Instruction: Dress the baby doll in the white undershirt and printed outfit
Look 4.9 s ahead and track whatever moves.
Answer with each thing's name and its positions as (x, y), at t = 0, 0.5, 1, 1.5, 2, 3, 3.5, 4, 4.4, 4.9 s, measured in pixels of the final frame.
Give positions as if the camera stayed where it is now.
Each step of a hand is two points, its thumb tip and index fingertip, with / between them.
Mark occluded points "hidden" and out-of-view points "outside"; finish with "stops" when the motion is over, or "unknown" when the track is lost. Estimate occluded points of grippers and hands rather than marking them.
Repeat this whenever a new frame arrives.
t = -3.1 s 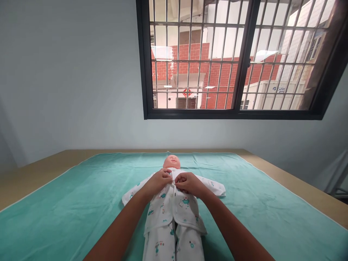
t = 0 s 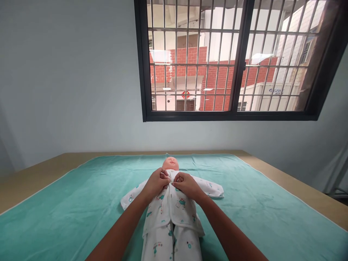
left hand: (170, 181)/(168, 177) (168, 182)/(170, 177) (167, 181)/(170, 178) (168, 181)/(170, 178) (170, 182)/(169, 178) (168, 182)/(171, 181) (169, 200)/(171, 198) (167, 198)/(168, 201) (168, 198)/(168, 203) (168, 199)/(170, 199)
right hand: (174, 184)/(176, 184) (172, 182)/(176, 188) (174, 184)/(175, 187) (175, 185)/(174, 186) (173, 184)/(174, 186) (175, 184)/(175, 184) (173, 204)/(176, 205) (173, 202)/(178, 209) (173, 198)/(175, 207) (172, 194)/(177, 204)

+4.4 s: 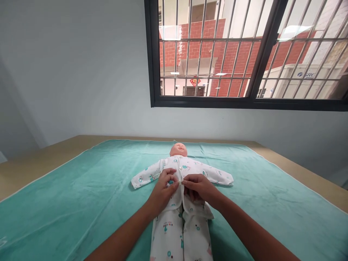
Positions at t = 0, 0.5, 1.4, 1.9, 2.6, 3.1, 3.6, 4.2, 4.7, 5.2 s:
left hand: (179, 182)/(178, 186) (178, 182)/(180, 182) (179, 183)/(179, 188) (179, 183)/(179, 189) (179, 184)/(180, 190) (179, 184)/(181, 190) (180, 184)/(181, 189) (178, 184)/(180, 190) (162, 176)/(166, 173) (139, 169)/(135, 178)
right hand: (183, 182)/(185, 191) (182, 178)/(187, 188) (183, 181)/(186, 191) (183, 180)/(184, 189) (183, 187)/(183, 187) (183, 189)/(183, 189) (183, 188)/(181, 186) (184, 185)/(181, 186) (190, 183)/(187, 184) unknown

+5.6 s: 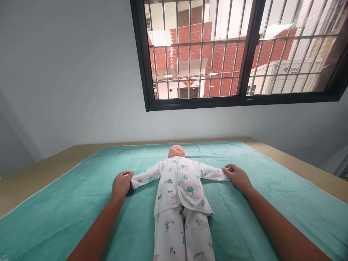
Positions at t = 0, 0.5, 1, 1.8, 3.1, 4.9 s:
left hand: (134, 172)/(133, 173) (131, 173)/(129, 171) (126, 172)/(125, 170) (131, 177)/(133, 174) (158, 218)/(157, 221) unknown
right hand: (225, 169)/(226, 170) (227, 167)/(225, 167) (225, 169)/(223, 165) (228, 172)/(226, 167) (212, 213)/(211, 216) (215, 201)/(212, 205)

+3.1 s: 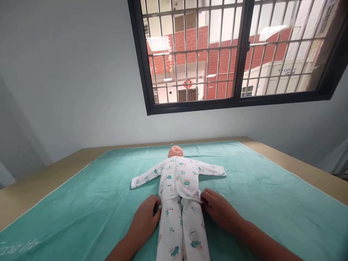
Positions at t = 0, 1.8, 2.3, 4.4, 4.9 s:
crumpled cream baby garment: hidden hidden hidden (229, 175) (283, 186)
right hand: (207, 203)/(205, 205) (211, 194)/(208, 197) (210, 193)/(210, 198) (206, 200)/(212, 157) (281, 185)/(274, 170)

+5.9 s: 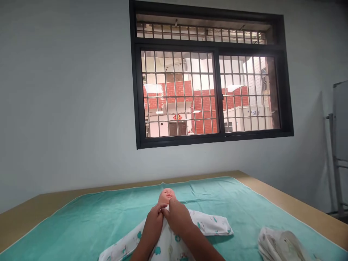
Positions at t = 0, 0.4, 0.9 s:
white baby shirt with teal print: (170, 239) (169, 242) (170, 250)
left hand: (162, 210)/(168, 206) (166, 210)/(172, 207) (163, 217)/(171, 209)
right hand: (168, 206)/(168, 208) (169, 209)/(168, 216) (172, 205)/(173, 212)

